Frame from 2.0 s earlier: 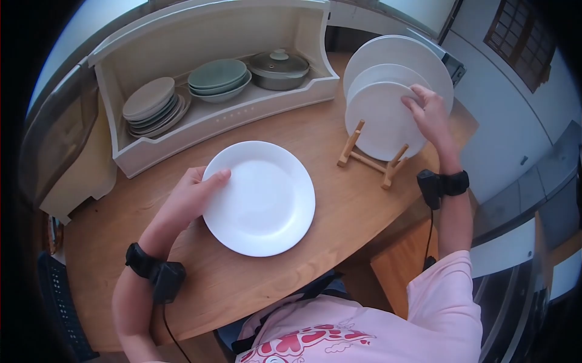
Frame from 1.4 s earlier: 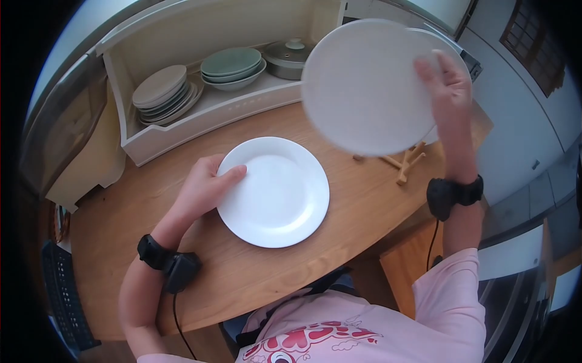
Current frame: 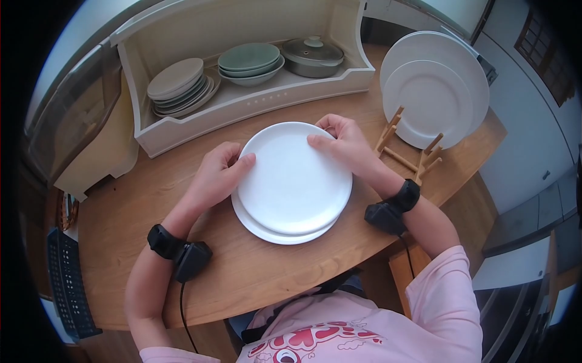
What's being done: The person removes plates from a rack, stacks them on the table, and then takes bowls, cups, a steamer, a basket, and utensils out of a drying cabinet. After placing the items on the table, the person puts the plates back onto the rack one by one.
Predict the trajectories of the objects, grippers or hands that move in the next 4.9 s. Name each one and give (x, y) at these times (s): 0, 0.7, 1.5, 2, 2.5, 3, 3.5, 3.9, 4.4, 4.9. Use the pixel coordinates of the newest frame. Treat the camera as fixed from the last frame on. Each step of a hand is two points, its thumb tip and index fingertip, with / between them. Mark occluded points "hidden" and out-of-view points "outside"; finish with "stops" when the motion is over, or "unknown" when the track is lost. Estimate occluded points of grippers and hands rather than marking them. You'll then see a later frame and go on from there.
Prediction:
small white rimless plate: (295, 177) (289, 187) (287, 190) (287, 190) (287, 190) (287, 190) (287, 190) hidden hidden hidden
medium white rimmed plate: (427, 104) (427, 104) (429, 94) (363, 112) (292, 159) (291, 170) (290, 179) (290, 184) (288, 186) (254, 177)
left hand: (253, 158)/(249, 162) (247, 164)/(236, 170) (248, 172)/(229, 179) (246, 166)/(227, 177) (238, 135)/(243, 153) (241, 156)/(248, 151) (239, 164)/(243, 159) (239, 169)/(239, 168) (243, 170)/(245, 169) (211, 164)/(215, 161)
right hand: (310, 135)/(313, 135) (337, 113)/(342, 107) (456, 77)/(460, 71) (410, 79)/(409, 66) (322, 123)/(318, 116) (314, 133)/(321, 125) (313, 144)/(320, 137) (324, 156)/(329, 147) (322, 169)/(327, 162) (287, 158)/(297, 156)

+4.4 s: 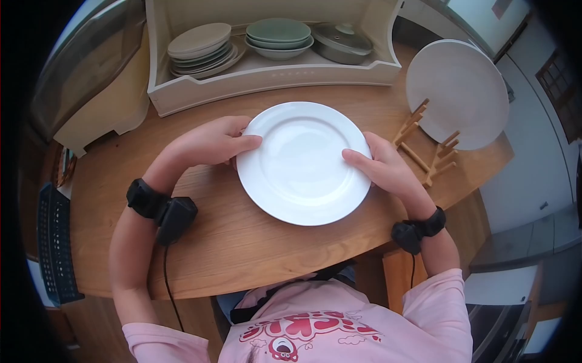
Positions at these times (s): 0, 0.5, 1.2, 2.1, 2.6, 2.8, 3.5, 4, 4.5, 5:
medium white rimmed plate: (304, 163) (269, 150) (225, 148) stops
large white rimless plate: (457, 94) (457, 94) (457, 94) (457, 94) (457, 94) (468, 91) (473, 100) (476, 66) (392, 122) (374, 143)
wooden plate rack: (428, 137) (428, 137) (428, 137) (441, 138) (456, 127) stops
left hand: (262, 138)/(262, 139) (228, 129)/(231, 127) (190, 124)/(195, 123) (237, 119)/(237, 94) (297, 178)/(305, 138) (294, 178)/(300, 144) (290, 176)/(298, 147) (291, 175)/(297, 150) (292, 173)/(302, 131) (291, 174)/(295, 148)
right hand: (344, 151)/(347, 146) (310, 134)/(318, 135) (325, 129)/(332, 114) (424, 120)/(421, 117) (468, 93)/(477, 84) (486, 75)/(501, 64) (494, 91)/(495, 85) (509, 66)/(511, 59) (437, 83)/(432, 84) (417, 103)/(410, 106)

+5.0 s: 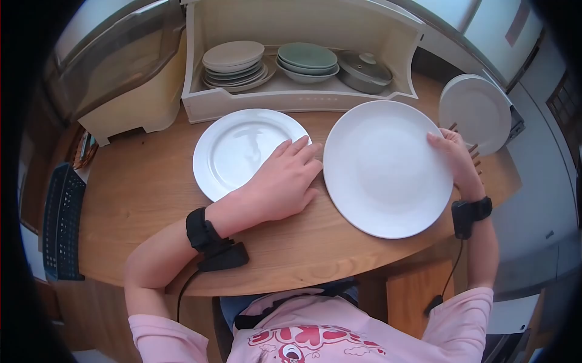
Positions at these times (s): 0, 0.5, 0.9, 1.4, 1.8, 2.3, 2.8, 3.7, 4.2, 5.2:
large white rimless plate: (388, 169) (384, 176) (382, 179) (375, 182) (375, 182) (375, 182) (375, 182) (375, 182) (375, 182) hidden
large white rimmed plate: (475, 116) (475, 116) (475, 116) (475, 116) (475, 116) (476, 117) (479, 124) (461, 131) (408, 171) (377, 180)
left hand: (312, 191)/(318, 167) (313, 192)/(317, 172) (315, 196)/(325, 170) (332, 223)/(347, 202) (336, 223)/(353, 199) (338, 221)/(357, 197) (339, 221)/(357, 198) (361, 218)/(364, 174) (364, 203)/(366, 222) (344, 202)/(341, 224)
right hand: (430, 134)/(423, 136) (420, 145)/(414, 150) (412, 153)/(410, 156) (426, 132)/(429, 133) (491, 91)/(504, 81) (500, 112)/(508, 102) (503, 116)/(508, 111) (512, 110)/(515, 99) (443, 132)/(442, 124) (400, 145)/(400, 139)

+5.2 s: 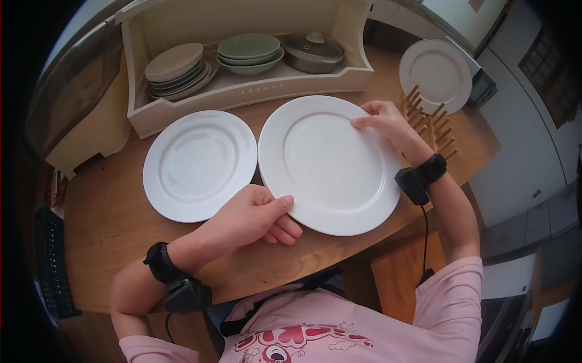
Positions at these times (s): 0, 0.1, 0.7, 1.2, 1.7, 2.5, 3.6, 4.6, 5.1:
large white plate with silver trim: (436, 76) (436, 76) (436, 76) (436, 76) (436, 76) (436, 76) (432, 80) (378, 27) (306, 123)
left hand: (291, 196)/(295, 219) (293, 199)/(292, 222) (291, 204)/(286, 229) (292, 203)/(286, 231) (293, 202)/(287, 232) (302, 211)/(288, 235) (300, 213)/(283, 237) (299, 207)/(284, 234) (251, 159)/(260, 151)
right hand: (355, 122)/(356, 116) (354, 123)/(355, 117) (351, 126)/(353, 118) (351, 126)/(357, 117) (351, 125)/(360, 116) (434, 49)/(443, 29) (443, 60)/(443, 48) (460, 17)/(459, 9) (381, 75)/(377, 68)

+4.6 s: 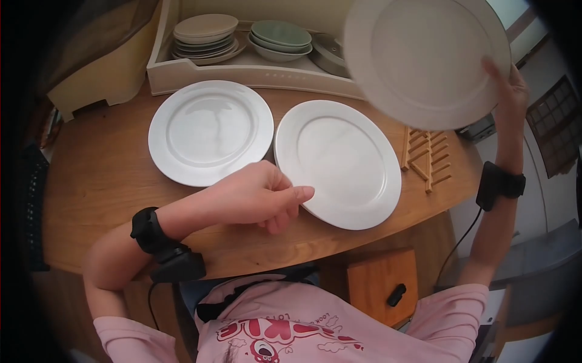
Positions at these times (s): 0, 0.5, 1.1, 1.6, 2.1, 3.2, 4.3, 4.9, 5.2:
medium white rimmed plate: (211, 132) (211, 132) (211, 132) (211, 132) (211, 132) (212, 133) (199, 97) (317, 133) (342, 142)
large white rimless plate: hidden (336, 172) (336, 172) (336, 172) (336, 172) (354, 171) (372, 169) hidden hidden
large white plate with silver trim: (426, 53) (345, 113) (332, 147) (339, 156) (341, 157) (334, 161) (334, 165) (338, 166) (338, 166)
left hand: (311, 192)/(287, 217) (281, 135)/(285, 131) (283, 151)/(277, 139) (293, 171)/(285, 148) (274, 133)/(272, 96) (173, 121)/(182, 125) (150, 99)/(163, 96) (284, 110)/(282, 104) (317, 123)/(316, 119)
right hand: (487, 61)/(488, 53) (407, 92)/(403, 85) (377, 126)/(373, 122) (380, 133)/(376, 128) (381, 135)/(378, 131) (373, 140)/(384, 136) (376, 145)/(388, 138) (380, 138)/(377, 130) (406, 130)/(380, 131)

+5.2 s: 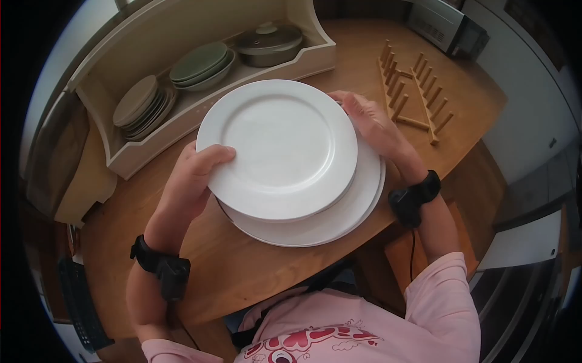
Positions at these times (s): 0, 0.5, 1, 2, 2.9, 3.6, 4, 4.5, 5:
medium white rimmed plate: (276, 149) (289, 151) (292, 152) (293, 154) (308, 163) (362, 130) (378, 115) (384, 114) (385, 115)
large white plate with silver trim: (298, 170) (298, 170) (298, 170) (298, 170) (306, 174) (356, 145) (371, 134) (376, 131) (377, 131)
wooden plate rack: (414, 91) (414, 91) (414, 91) (414, 91) (388, 73) (371, 51) stops
left hand: (230, 150)/(240, 140) (247, 150)/(247, 136) (248, 147)/(240, 146) (210, 142)/(194, 132) (256, 193)/(255, 185) (324, 139)/(312, 139) (342, 118)/(328, 123) (349, 116)/(332, 120) (351, 115)/(334, 122)
right hand: (347, 93)/(326, 106) (331, 127)/(328, 118) (333, 124)/(329, 114) (391, 80)/(398, 80) (411, 90)/(409, 84) (407, 72)/(413, 63) (408, 64)/(410, 56) (406, 64)/(412, 55) (407, 67)/(407, 65)

